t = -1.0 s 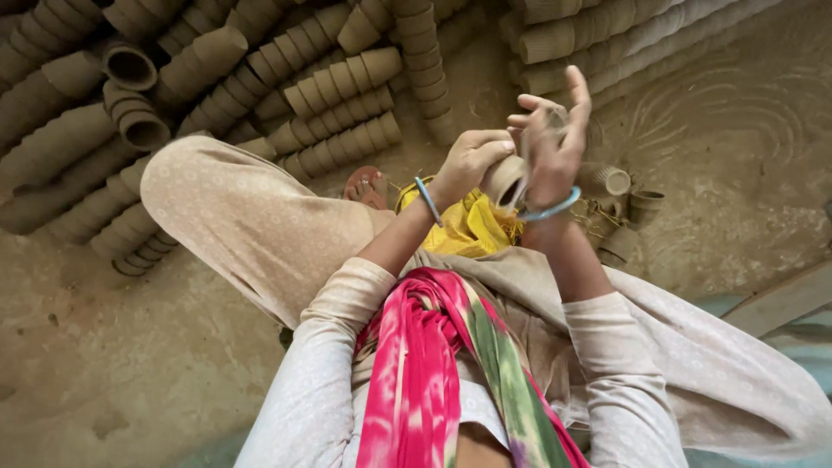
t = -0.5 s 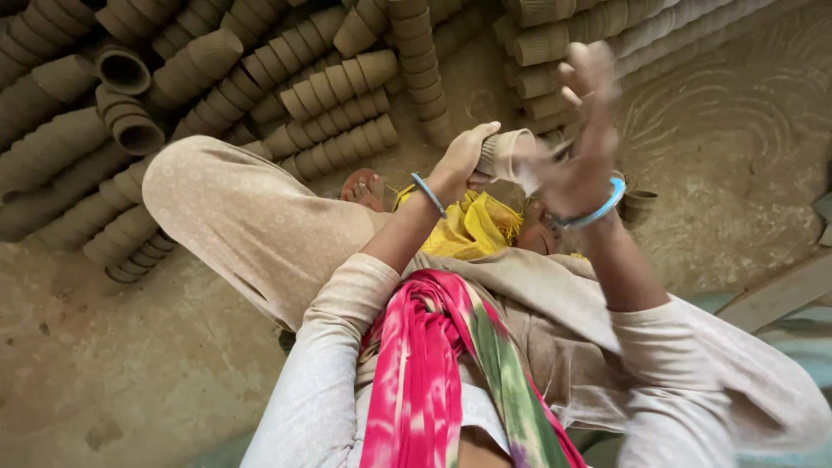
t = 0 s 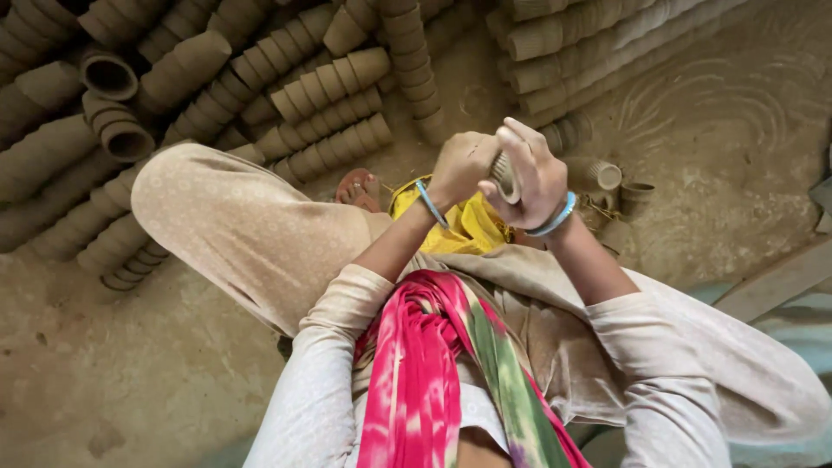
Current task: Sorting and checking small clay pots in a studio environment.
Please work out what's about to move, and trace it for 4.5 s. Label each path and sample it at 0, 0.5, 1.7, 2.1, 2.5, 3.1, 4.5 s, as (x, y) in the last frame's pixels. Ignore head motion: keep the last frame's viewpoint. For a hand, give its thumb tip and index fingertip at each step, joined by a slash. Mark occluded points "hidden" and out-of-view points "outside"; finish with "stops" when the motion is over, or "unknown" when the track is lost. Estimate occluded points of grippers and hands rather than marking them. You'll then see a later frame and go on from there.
small ribbed clay cup: (504, 175) (510, 183) (641, 188) (614, 199) (617, 192) stops
piece of sandpaper: (540, 163) (529, 176) (461, 191) (467, 192) (478, 191) (482, 188) hidden
left hand: (502, 146)/(501, 155) (516, 156)/(503, 158) (619, 208)/(660, 171) (595, 214)/(629, 187) (454, 22)/outside outside (483, 171)/(490, 166)
right hand: (478, 185)/(502, 134) (536, 139)/(491, 149) (488, 155)/(465, 159) (494, 152)/(470, 155) (502, 157)/(477, 156) (504, 155)/(481, 156) (446, 208)/(470, 166)

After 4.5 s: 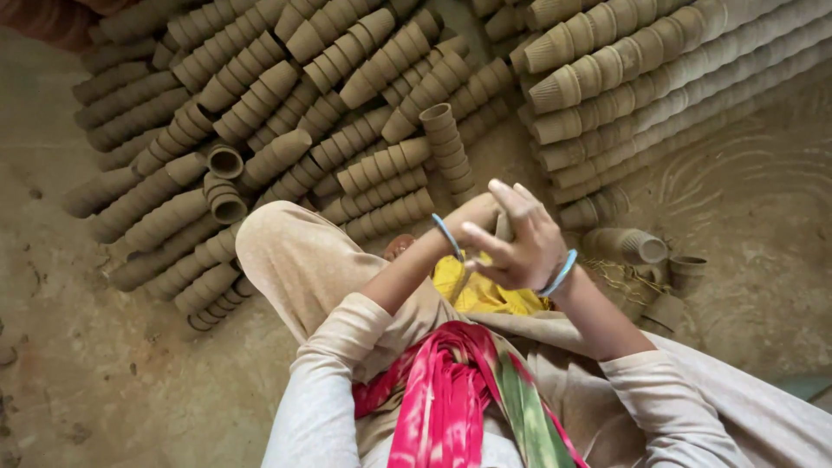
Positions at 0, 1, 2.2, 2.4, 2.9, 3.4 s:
small ribbed clay cup: hidden (533, 237) (514, 213) (522, 205) (529, 207) (512, 238)
piece of sandpaper: hidden (544, 201) (547, 218) (583, 199) hidden hidden
left hand: (515, 220)/(521, 217) (532, 220)/(525, 221) (505, 181)/(519, 202) (509, 176)/(516, 196) (515, 184)/(517, 200) (520, 225)/(518, 221)
right hand: (478, 241)/(497, 205) (564, 175)/(543, 158) (562, 172)/(549, 161) (585, 169)/(617, 123) (519, 204)/(541, 155) (487, 257)/(496, 207)

